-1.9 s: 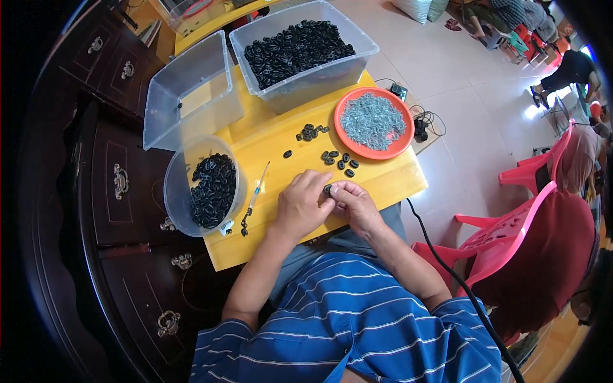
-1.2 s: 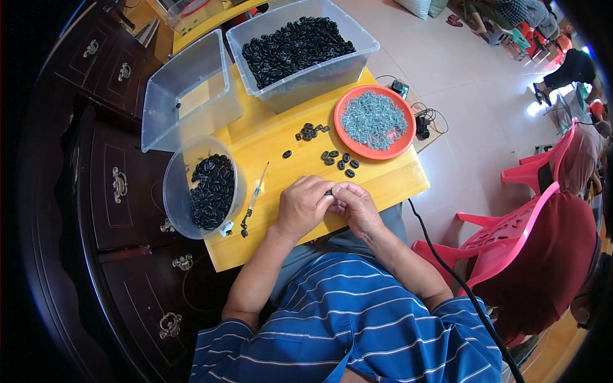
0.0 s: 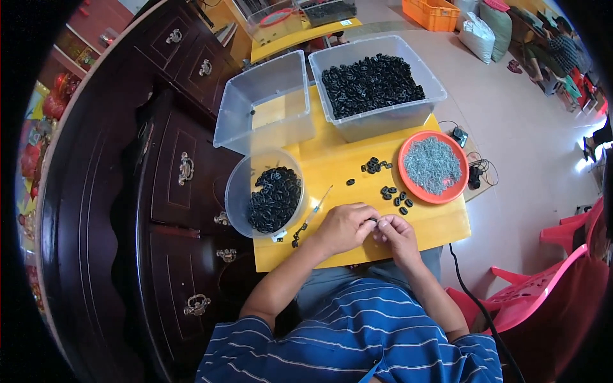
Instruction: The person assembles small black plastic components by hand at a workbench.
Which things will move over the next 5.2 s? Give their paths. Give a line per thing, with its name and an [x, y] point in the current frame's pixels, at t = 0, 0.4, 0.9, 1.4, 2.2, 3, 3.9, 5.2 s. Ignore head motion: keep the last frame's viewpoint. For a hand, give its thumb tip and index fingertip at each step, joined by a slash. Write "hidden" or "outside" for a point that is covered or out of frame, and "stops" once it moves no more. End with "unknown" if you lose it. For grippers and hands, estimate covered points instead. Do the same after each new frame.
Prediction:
black plastic clip assembly: [374, 221] [261, 107] stops
black oval plastic piece: [351, 182] [351, 182] hidden hidden [419, 221] [419, 216] [418, 219] hidden
left hand: [372, 224]/[375, 216] [290, 132]/[284, 114] [353, 184]/[351, 177] [384, 212]/[386, 210] [410, 195]/[415, 184] [412, 195]/[413, 191] [415, 211]/[416, 210] [387, 218]/[388, 223]
right hand: [383, 221]/[379, 225] [382, 222]/[378, 225] [384, 223]/[379, 227] [393, 218]/[389, 216] [422, 221]/[421, 219] [423, 216]/[420, 213] [424, 212]/[416, 215] [444, 190]/[446, 191]

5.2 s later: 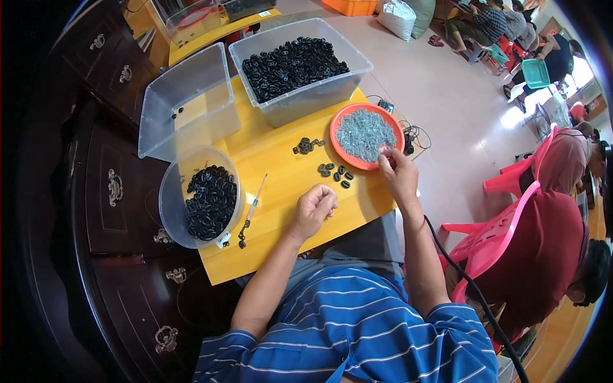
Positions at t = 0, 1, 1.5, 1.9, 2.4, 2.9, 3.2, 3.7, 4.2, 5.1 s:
black oval plastic piece: hidden [334, 197] hidden hidden hidden hidden [326, 184] stops
left hand: [332, 196]/[333, 201] [327, 192]/[328, 191] [301, 181]/[303, 181] [301, 180]/[303, 180] [306, 181]/[308, 181] [314, 185]/[314, 185] [319, 187]/[319, 187] [319, 186]/[319, 187] [319, 188]/[319, 188] [312, 165]/[309, 158]
right hand: [383, 158]/[385, 159] [336, 199]/[334, 192] [305, 152]/[305, 146] [296, 152]/[302, 148] [318, 175]/[319, 176] [328, 187]/[326, 186] [330, 186]/[325, 181] [329, 186]/[330, 179] [327, 188]/[331, 181] [329, 184]/[334, 179]

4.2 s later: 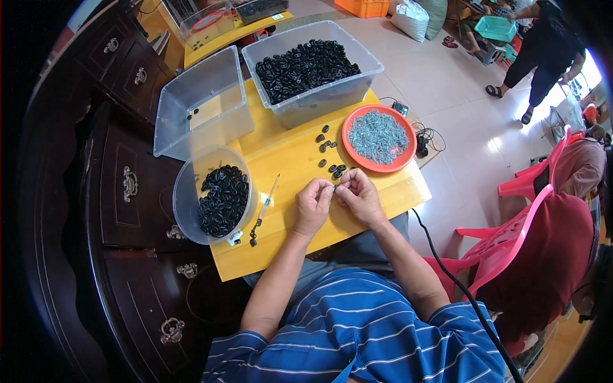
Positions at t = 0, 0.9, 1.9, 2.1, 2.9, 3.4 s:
black oval plastic piece: [322, 163] hidden [321, 192] [323, 193] [324, 195] [328, 197]
left hand: [330, 188]/[330, 188] [324, 166]/[321, 159] [319, 194]/[322, 187] [323, 198]/[324, 187] [325, 201]/[327, 188] [327, 204]/[331, 191]

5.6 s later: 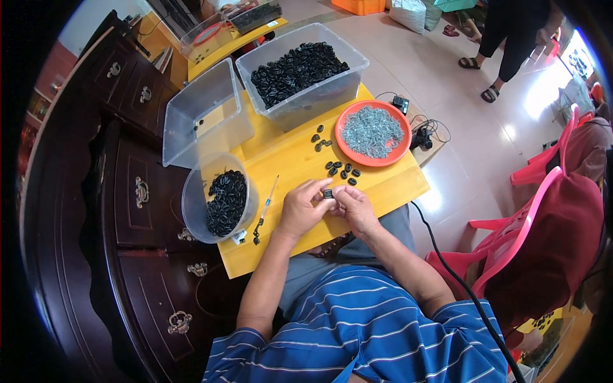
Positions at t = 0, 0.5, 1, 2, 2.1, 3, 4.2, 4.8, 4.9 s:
black oval plastic piece: [329, 193] [327, 193] [326, 192] [213, 113] stops
black oval plastic piece: [327, 193] [325, 193] [325, 192] [213, 113] stops
black oval plastic piece: [323, 143] [323, 143] [323, 143] [323, 143] [323, 143] hidden [356, 184] [365, 192] [365, 192]
left hand: [330, 200]/[330, 186] [328, 196]/[328, 189] [330, 196]/[329, 187] [312, 155]/[309, 146] [316, 154]/[312, 145] [318, 172]/[319, 171] [354, 174]/[358, 168] [367, 168]/[369, 160] [368, 169]/[369, 160]
right hand: [336, 189]/[331, 193] [336, 189]/[329, 194] [336, 186]/[330, 192] [329, 195]/[326, 199] [329, 195]/[326, 199] [333, 189]/[328, 194] [359, 183]/[358, 183] [368, 191]/[363, 189] [368, 191]/[363, 188]

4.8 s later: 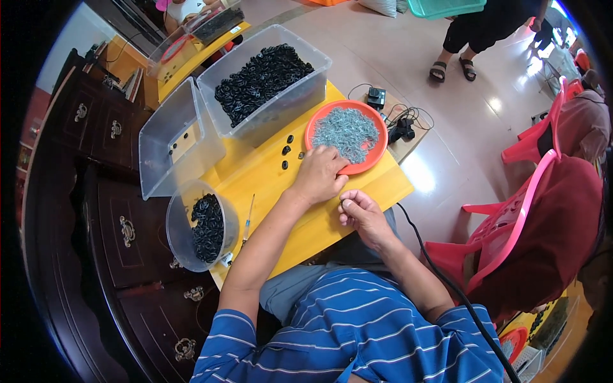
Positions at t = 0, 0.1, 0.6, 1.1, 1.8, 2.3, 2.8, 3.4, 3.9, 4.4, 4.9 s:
black oval plastic piece: [343, 203] [343, 203] [342, 202] [344, 200] [326, 202] hidden hidden [316, 208] stops
left hand: [344, 175]/[345, 166] [345, 177]/[344, 167] [342, 176]/[339, 173] [336, 173]/[336, 173] [318, 204]/[318, 202] [312, 206]/[315, 212] [300, 208]/[303, 213] [305, 211]/[306, 212] [307, 213]/[306, 212] [308, 211]/[307, 211] [303, 203]/[302, 201]
right hand: [346, 202]/[341, 199] [346, 201]/[341, 198] [345, 200]/[342, 198] [349, 195]/[343, 196] [328, 203]/[327, 206] [329, 198]/[329, 201] [359, 155]/[360, 155] [319, 208]/[316, 205] stops

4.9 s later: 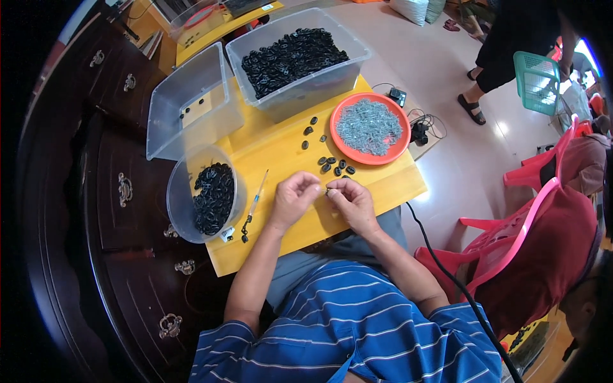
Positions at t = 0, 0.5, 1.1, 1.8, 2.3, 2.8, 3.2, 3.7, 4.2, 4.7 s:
black oval plastic piece: [329, 191] [326, 191] [328, 190] [332, 188] [333, 176] [334, 177] [327, 188] [320, 196] stops
black oval plastic piece: [305, 145] [299, 142] hidden hidden hidden [343, 220] [311, 197] [309, 195] [311, 196] [313, 198]
left hand: [317, 186]/[316, 184] [308, 143]/[301, 137] [306, 157]/[298, 154] [305, 183]/[302, 179] [342, 216]/[342, 211] [345, 225]/[347, 217] [316, 205]/[313, 191] [311, 203]/[310, 188] [313, 204]/[312, 189] [314, 205]/[316, 191]
right hand: [330, 192]/[328, 189] [328, 193]/[327, 190] [331, 192]/[329, 190] [336, 187]/[335, 183] [337, 178]/[335, 173] [338, 180]/[337, 174] [331, 186]/[329, 182] [324, 194]/[320, 191] stops

